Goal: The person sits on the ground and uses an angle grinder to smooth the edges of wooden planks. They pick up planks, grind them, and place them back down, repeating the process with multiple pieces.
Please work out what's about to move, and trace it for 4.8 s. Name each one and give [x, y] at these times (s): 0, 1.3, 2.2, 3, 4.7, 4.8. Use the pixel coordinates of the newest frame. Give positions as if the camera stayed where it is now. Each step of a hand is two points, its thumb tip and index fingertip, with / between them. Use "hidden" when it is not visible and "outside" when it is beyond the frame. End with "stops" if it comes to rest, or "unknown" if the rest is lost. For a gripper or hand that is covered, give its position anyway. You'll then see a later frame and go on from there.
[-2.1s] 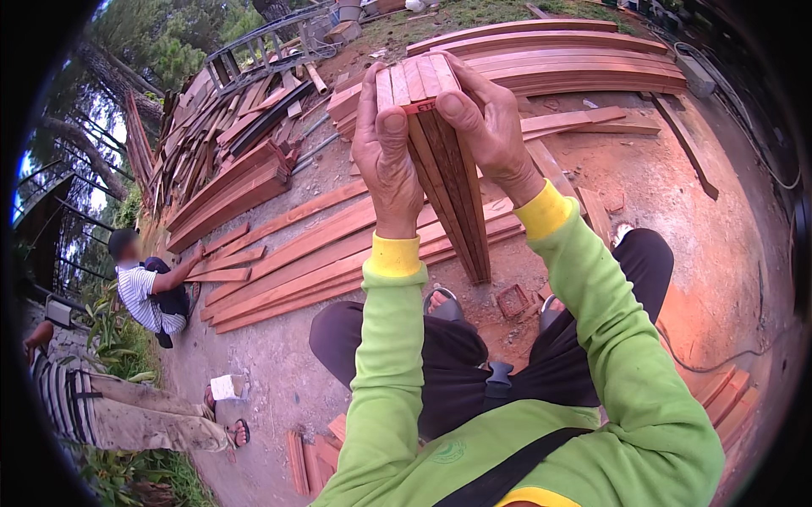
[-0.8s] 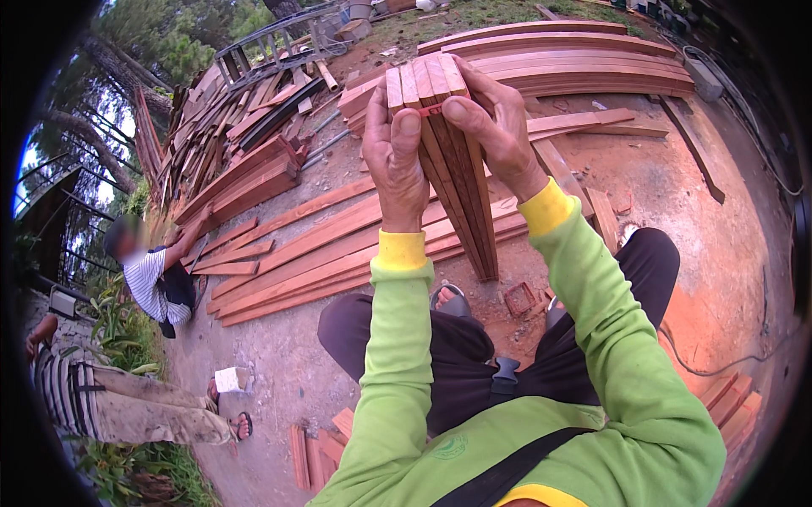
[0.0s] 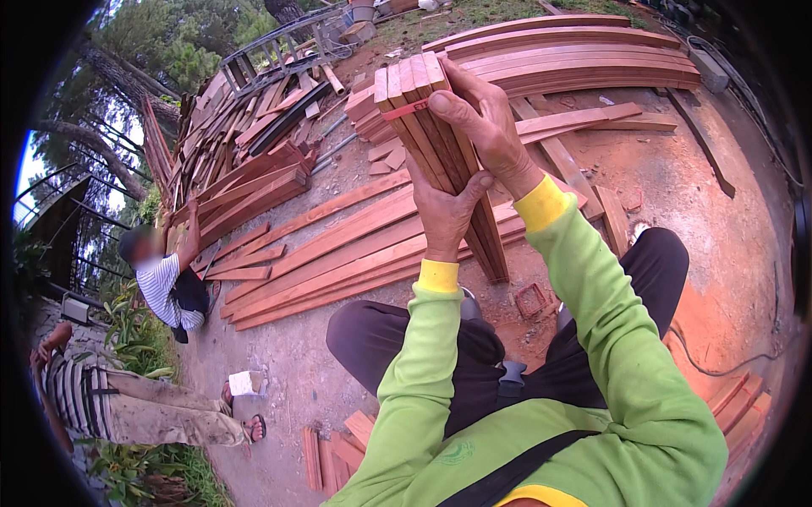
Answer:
bundle of short planks tied with red string: [447, 162] [360, 227] [638, 221] [738, 325] [704, 443] [703, 441]
left hand: [492, 174]/[425, 135] [394, 239]/[372, 223] [312, 296]/[318, 109] [671, 191]/[663, 157] [390, 154]/[389, 157] [391, 156]/[391, 159]
right hand: [434, 101]/[426, 69] [458, 247]/[465, 196] [601, 291]/[634, 234] [721, 347]/[739, 336] [705, 448]/[712, 460] [706, 447]/[714, 457]

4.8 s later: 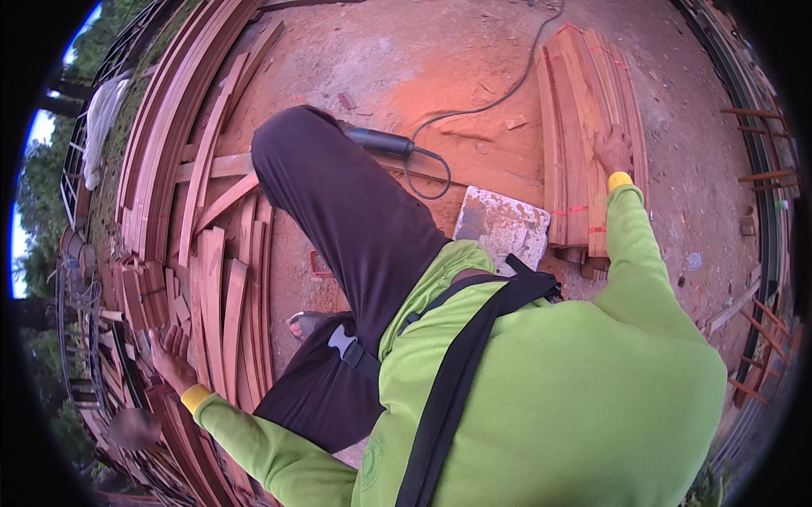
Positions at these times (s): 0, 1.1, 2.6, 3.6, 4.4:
long reddish wooden plank: [202, 412] [202, 412] [208, 338] [228, 364] [230, 347]
left hand: [152, 327]/[159, 324] [301, 407]/[306, 403] [230, 325]/[242, 320] [243, 312]/[250, 306] [238, 376]/[232, 347]
right hand: [599, 133]/[619, 127] [391, 25]/[398, 15] [221, 223]/[221, 214] [269, 249]/[239, 253] [347, 120]/[317, 123]

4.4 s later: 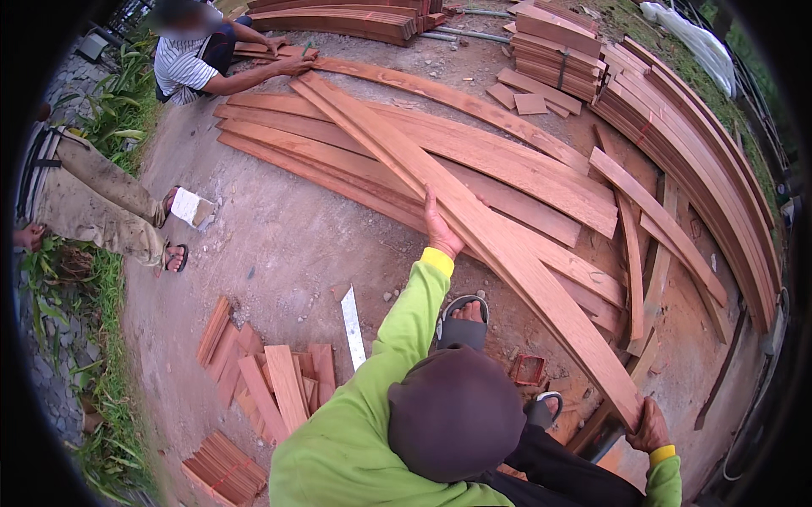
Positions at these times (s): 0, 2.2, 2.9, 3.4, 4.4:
long reddish wooden plank: [488, 241] [706, 266] [671, 261] [623, 326] [516, 336]
angle grinder with toothed disc: hidden [654, 467] [607, 414] [590, 478] hidden
left hand: [423, 185]/[462, 187] [698, 372]/[729, 327] [593, 308]/[623, 266] [559, 346]/[589, 313] [544, 376]/[561, 355]

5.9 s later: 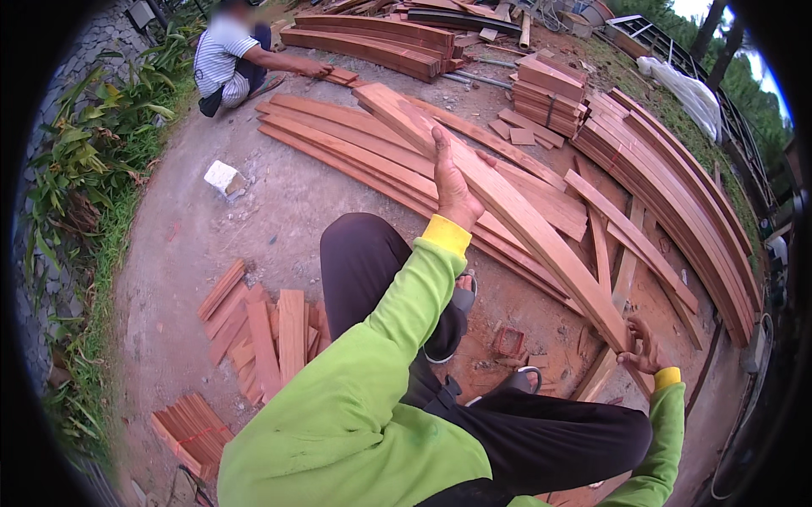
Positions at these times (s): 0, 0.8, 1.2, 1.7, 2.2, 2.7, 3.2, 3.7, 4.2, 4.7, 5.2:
long reddish wooden plank: [527, 222] [551, 202] [527, 202] [463, 243] [459, 240] [460, 241] [464, 246] [468, 252] stops
shorter reddish wooden plank: [476, 171] [501, 136] [485, 151] [434, 196] [433, 194] [437, 193] [446, 202] [453, 205] stops
left hand: [428, 131]/[464, 146] [386, 116]/[464, 91] [367, 148]/[441, 113] [270, 184]/[317, 125] [271, 183]/[307, 127] [261, 183]/[295, 127] [260, 187]/[296, 132] [259, 193]/[305, 130] [260, 195]/[298, 132] [255, 196]/[300, 134] [268, 193]/[286, 148]
right hand: [617, 364]/[631, 322] [633, 356]/[649, 297] [601, 364]/[634, 302] [577, 389]/[609, 331] [575, 392]/[607, 333] [580, 392]/[611, 334] [580, 396]/[611, 336] stops

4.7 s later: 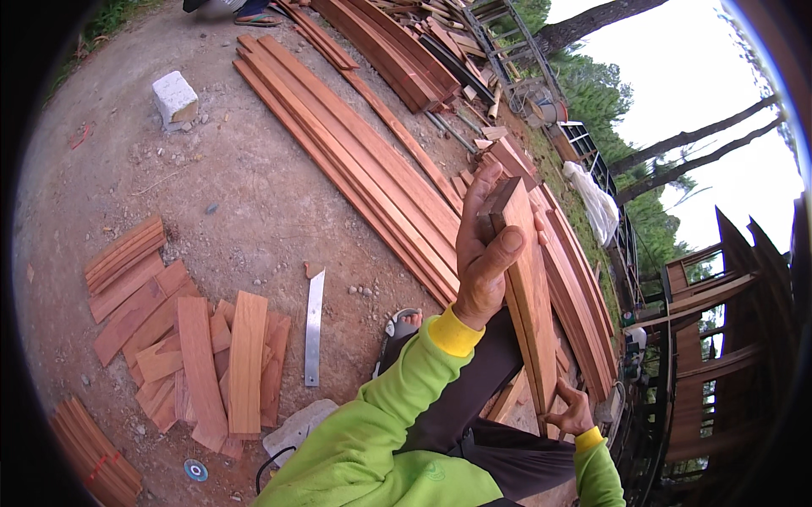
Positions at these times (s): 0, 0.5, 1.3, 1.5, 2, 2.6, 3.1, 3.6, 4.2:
long reddish wooden plank: [535, 317] [534, 320] [531, 321] [531, 320] [525, 339] [524, 335] [499, 388] [470, 380] [465, 373]
shorter reddish wooden plank: [530, 279] [528, 282] [525, 283] [522, 275] [513, 291] [524, 290] [468, 319] [448, 319] [449, 322]
left hand: [516, 232]/[505, 169] [510, 231]/[505, 181] [504, 229]/[500, 180] [504, 231]/[498, 183] [479, 218]/[493, 184] [587, 223]/[594, 170] [439, 332]/[476, 313] [422, 323]/[440, 316] [408, 310]/[427, 301]
right hand: [543, 420]/[556, 381] [542, 420]/[556, 382] [539, 419]/[554, 381] [540, 419]/[556, 381] [526, 417]/[543, 390] [523, 367]/[539, 352] [457, 349]/[468, 332] [432, 346]/[447, 331] [443, 363]/[456, 347]

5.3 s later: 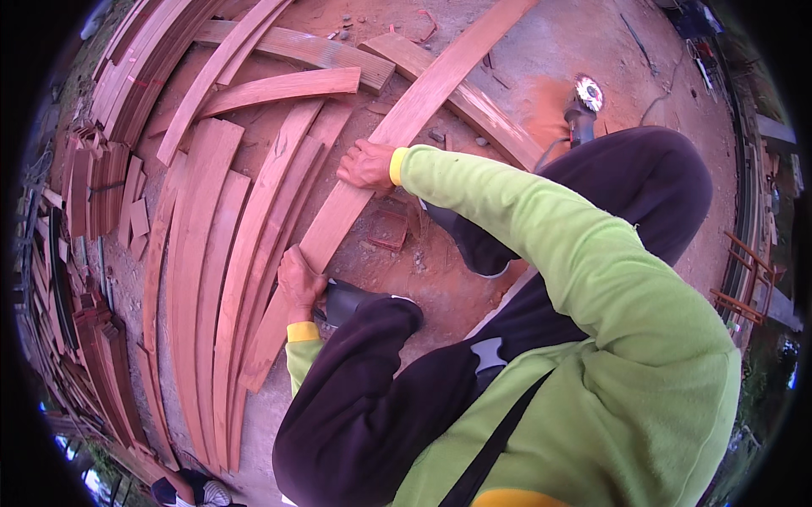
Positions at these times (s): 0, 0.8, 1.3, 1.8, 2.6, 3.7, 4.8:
long reddish wooden plank: [374, 158] [401, 124] [427, 96] [430, 95] [439, 82] [434, 91] [424, 108]
shorter reddish wooden plank: [311, 253] [209, 269] stops
angle grinder with toothed disc: [582, 117] [582, 117] [582, 117] [582, 117] [582, 117] [579, 138] [609, 120]
left hand: [316, 270]/[301, 251] [378, 140]/[341, 114] [431, 129]/[400, 103] [432, 128]/[402, 104] [422, 121]/[395, 98] [425, 128]/[396, 91] [607, 173]/[591, 141]
right hand: [375, 187]/[353, 171] [347, 188]/[340, 178] [366, 184]/[363, 175] [378, 187]/[375, 178] [525, 45]/[517, 33] [563, 151]/[571, 154] [629, 131]/[593, 113]

